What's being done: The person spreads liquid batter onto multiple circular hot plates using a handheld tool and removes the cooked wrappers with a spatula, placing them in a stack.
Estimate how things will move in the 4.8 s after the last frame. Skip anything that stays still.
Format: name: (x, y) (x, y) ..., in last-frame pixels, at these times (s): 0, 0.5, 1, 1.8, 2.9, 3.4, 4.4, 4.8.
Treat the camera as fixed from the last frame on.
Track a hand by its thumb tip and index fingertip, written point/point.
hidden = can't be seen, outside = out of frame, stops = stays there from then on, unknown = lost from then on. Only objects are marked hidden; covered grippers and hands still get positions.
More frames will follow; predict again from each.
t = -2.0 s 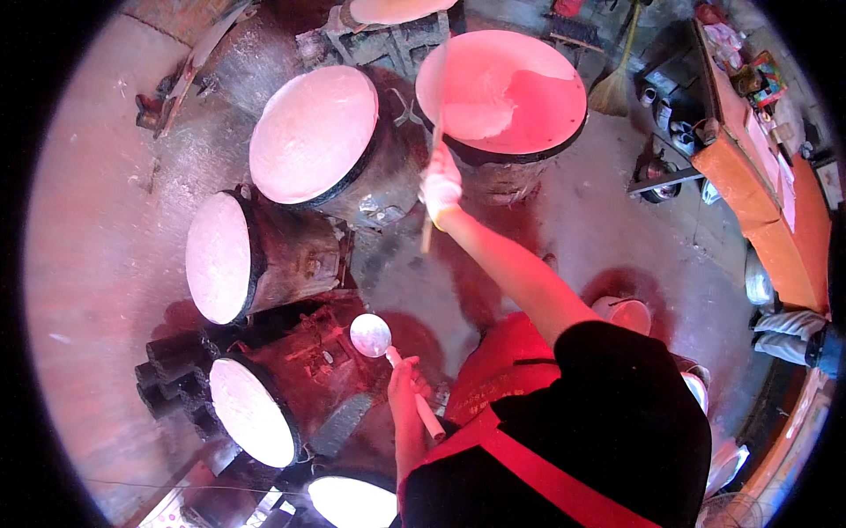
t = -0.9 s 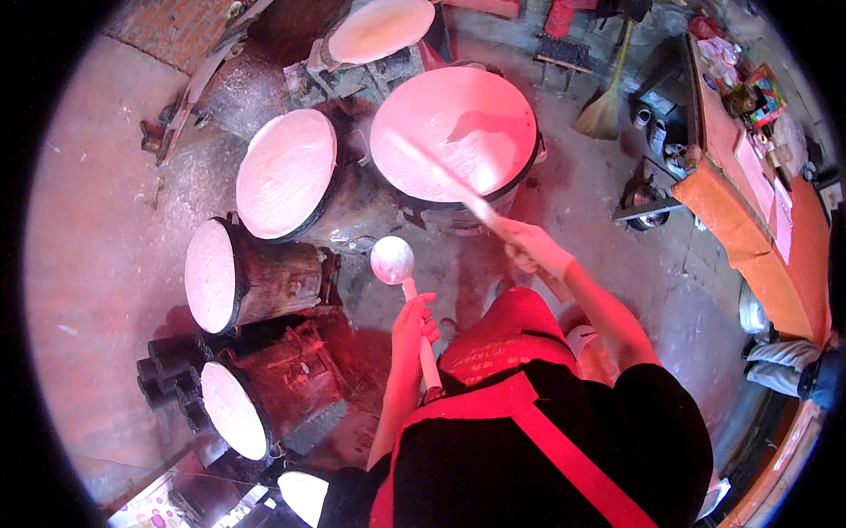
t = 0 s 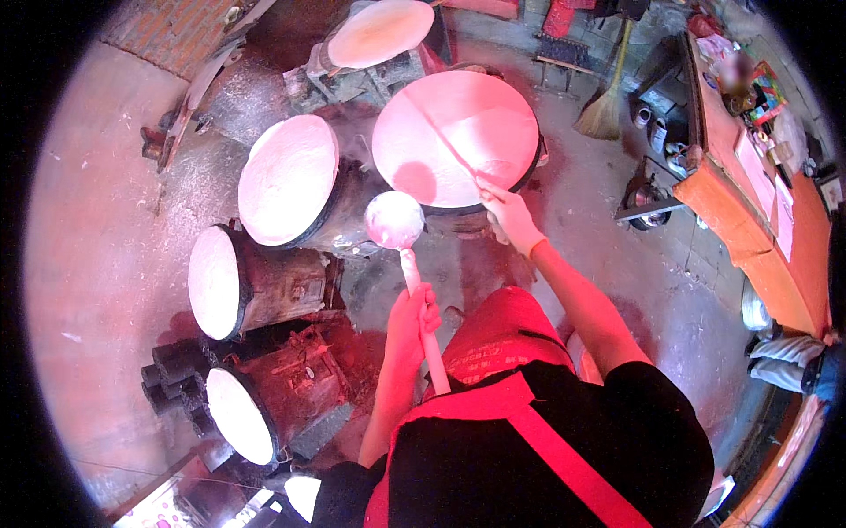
metal ladle with pale handle: (411, 268) (420, 271) (440, 200) (369, 322) (250, 286) (244, 248) (288, 138) (220, 169)
long flat wooden spatula: (456, 156) (528, 156) (495, 211) (486, 196) outside outside (347, 153) (304, 161)
thin round wrapper: (288, 180) (288, 180) (288, 180) (288, 180) (278, 53) (382, 28) stops
left hand: (418, 287)/(428, 286) (426, 289)/(433, 287) (447, 201)/(446, 207) (377, 327)/(380, 328) (254, 290)/(260, 286) (244, 258)/(250, 247) (290, 164)/(285, 162) (227, 177)/(229, 179)
right hand: (491, 195)/(485, 183) (536, 170)/(532, 160) (505, 246)/(501, 230) (528, 243)/(525, 224) outside (429, 18)/(431, 21) (376, 210)/(367, 182) (320, 190)/(321, 175)

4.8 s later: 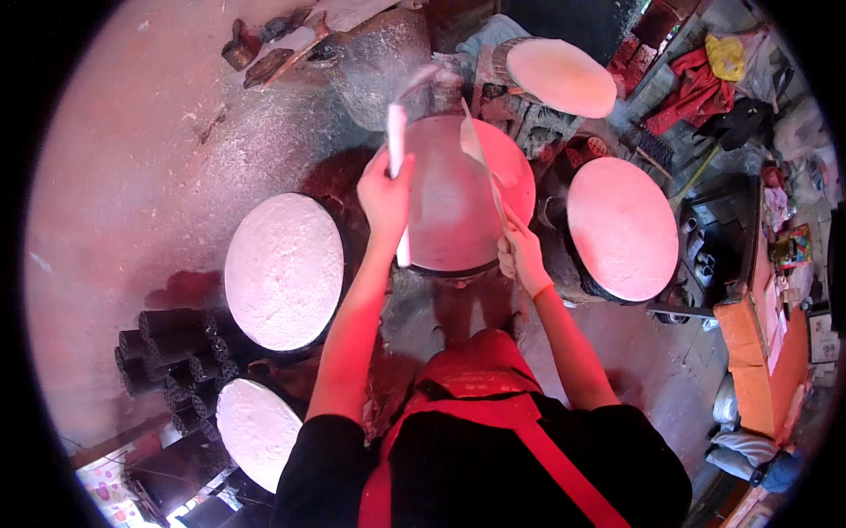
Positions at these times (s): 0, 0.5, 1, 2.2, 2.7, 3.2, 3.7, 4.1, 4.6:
metal ladle with pale handle: (398, 139) (363, 306) (378, 328) (467, 381) (437, 368) (389, 414) (376, 472) (395, 436) (428, 419)
long flat wooden spatula: (493, 185) (455, 199) (462, 203) (461, 167) (534, 180) (457, 221) (394, 251) (482, 279) (518, 251)
left hand: (409, 158)/(403, 160) (386, 312)/(398, 322) (383, 330)/(406, 337) (466, 382)/(482, 375) (443, 369)/(454, 366) (400, 420)/(416, 421) (387, 476)/(402, 473) (408, 445)/(423, 444) (444, 423)/(458, 422)
right hand: (508, 230)/(505, 210) (481, 232)/(473, 214) (484, 225)/(471, 212) (511, 175)/(494, 173) (547, 206)/(539, 193) (500, 310)/(497, 288) (394, 270)/(385, 264) (487, 286)/(480, 279) (527, 263)/(521, 265)

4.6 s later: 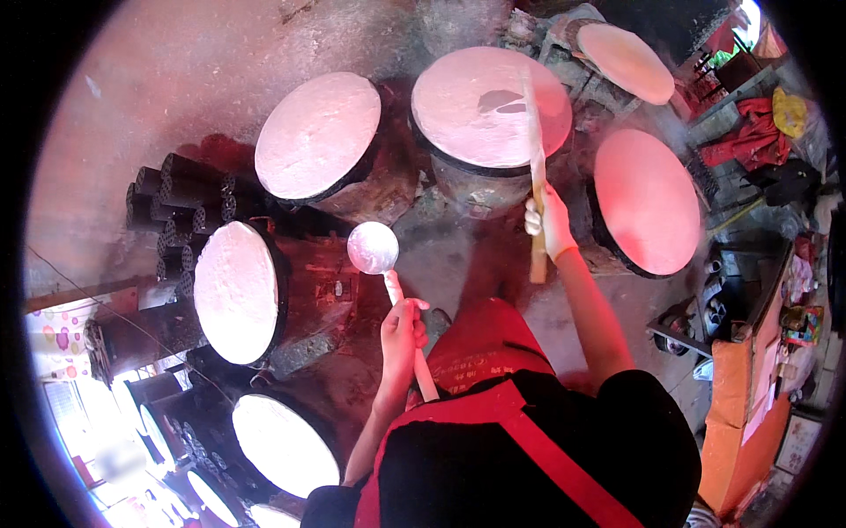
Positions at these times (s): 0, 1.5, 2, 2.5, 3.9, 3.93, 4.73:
metal ladle with pale handle: (395, 293) (433, 236) (429, 236) (426, 184) (488, 429) (499, 440) (536, 488)
long flat wooden spatula: (537, 172) (533, 153) (541, 164) (516, 187) (398, 292) (412, 317) (566, 472)
left hand: (410, 303)/(424, 308) (443, 253)/(450, 256) (444, 255)/(440, 262) (438, 196)/(434, 206) (491, 414)/(495, 417) (500, 423)/(504, 425) (560, 418)/(554, 416)
right hand: (543, 187)/(536, 186) (537, 166)/(537, 152) (541, 180)/(541, 166) (537, 221)/(534, 206) (480, 288)/(463, 284) (479, 301)/(464, 299) (558, 466)/(549, 462)

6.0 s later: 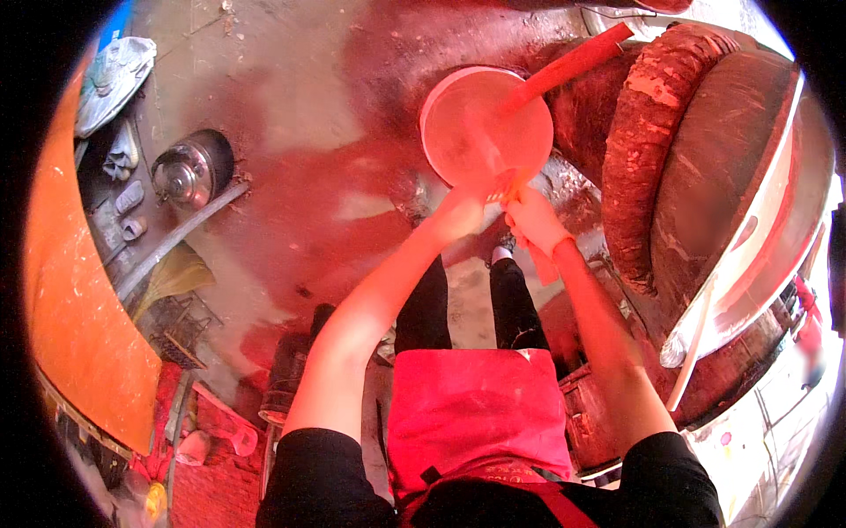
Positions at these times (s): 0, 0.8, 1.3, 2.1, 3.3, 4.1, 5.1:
long flat wooden spatula: (509, 198) (529, 235) (521, 217) (523, 230) (524, 41) stops
long flat wooden spatula: (562, 69) (562, 69) (562, 69) (562, 69) (562, 69) (557, 87) (516, 290)
small yellowish scraper: (500, 189) (513, 148) (508, 152) (499, 158) hidden hidden hidden
left hand: (504, 197)/(515, 182) (509, 149)/(512, 152) (478, 180)/(496, 149) (512, 177)/(522, 154) (468, 74)/(460, 66) (488, 106)/(499, 93) (506, 258)/(512, 252)
right hand: (510, 198)/(509, 204) (533, 276)/(527, 281) (521, 231)/(515, 234) (522, 262)/(522, 260) (548, 155)/(540, 158) (531, 98)/(536, 100) (542, 367)/(542, 339)

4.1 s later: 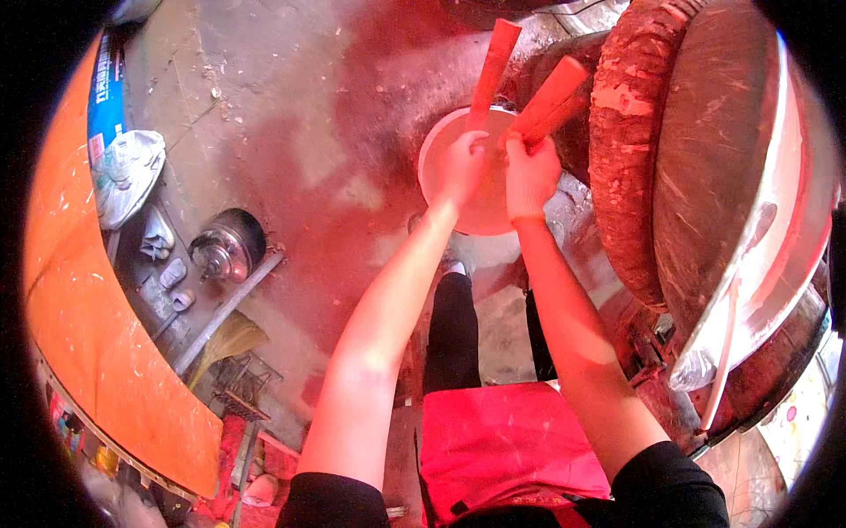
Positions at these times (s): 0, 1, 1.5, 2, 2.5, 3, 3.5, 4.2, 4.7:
long flat wooden spatula: (542, 108) (539, 329) (591, 409) (583, 471) (714, 441) (738, 436) (766, 473) (808, 343) (797, 355)
thin round wrapper: hidden hidden (681, 471) (681, 471) (681, 471) (684, 478) (740, 471) (826, 297) (830, 316)
left hand: (479, 148)/(487, 131) (525, 299)/(532, 290) (557, 350)/(562, 329) (368, 298)/(362, 292) (595, 364)/(597, 348) (578, 400)/(576, 401) (519, 378)/(503, 360) (549, 416)/(552, 426) (644, 421)/(596, 376)
right hand: (516, 132)/(523, 130) (565, 404)/(566, 375) (631, 460)/(646, 443) (570, 495)/(568, 493) (687, 464)/(686, 463) (697, 470)/(693, 468) (758, 470)/(760, 465) (813, 333)/(810, 332) (800, 359)/(800, 353)

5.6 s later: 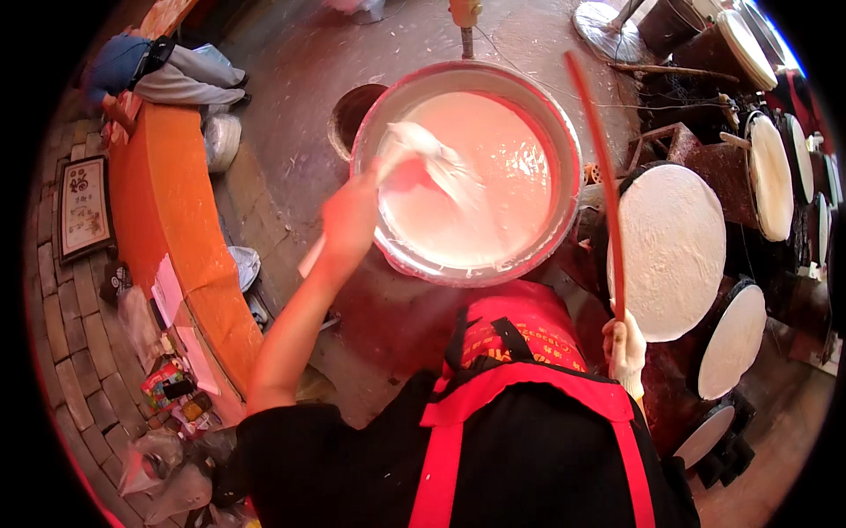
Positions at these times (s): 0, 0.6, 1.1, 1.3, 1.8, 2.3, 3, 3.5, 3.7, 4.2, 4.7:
metal ladle with pale handle: (364, 191) (475, 207) (495, 236) (450, 325) (480, 317) (706, 456) (700, 465) (730, 474) (729, 463) (696, 437) (688, 432)
long flat wooden spatula: (612, 218) (501, 207) (538, 224) (554, 203) (652, 277) (653, 456) (667, 472) (677, 461) (667, 461) (694, 447) (694, 447)
left hand: (384, 186)/(388, 174) (477, 204)/(482, 208) (468, 193)/(494, 200) (408, 242)/(447, 234) (466, 275)/(475, 291) (703, 443)/(700, 433) (694, 459)/(699, 454) (729, 470)/(727, 466) (726, 454)/(721, 454) (684, 432)/(679, 433) (668, 433)/(666, 432)
right hand: (621, 324)/(617, 302) (537, 258)/(530, 225) (601, 311)/(604, 281) (633, 310)/(643, 287) (629, 370)/(645, 354) (623, 478)/(622, 463) (651, 476)/(659, 477) (670, 466)/(674, 460) (661, 464)/(663, 461) (687, 454)/(691, 448) (688, 453)/(692, 447)

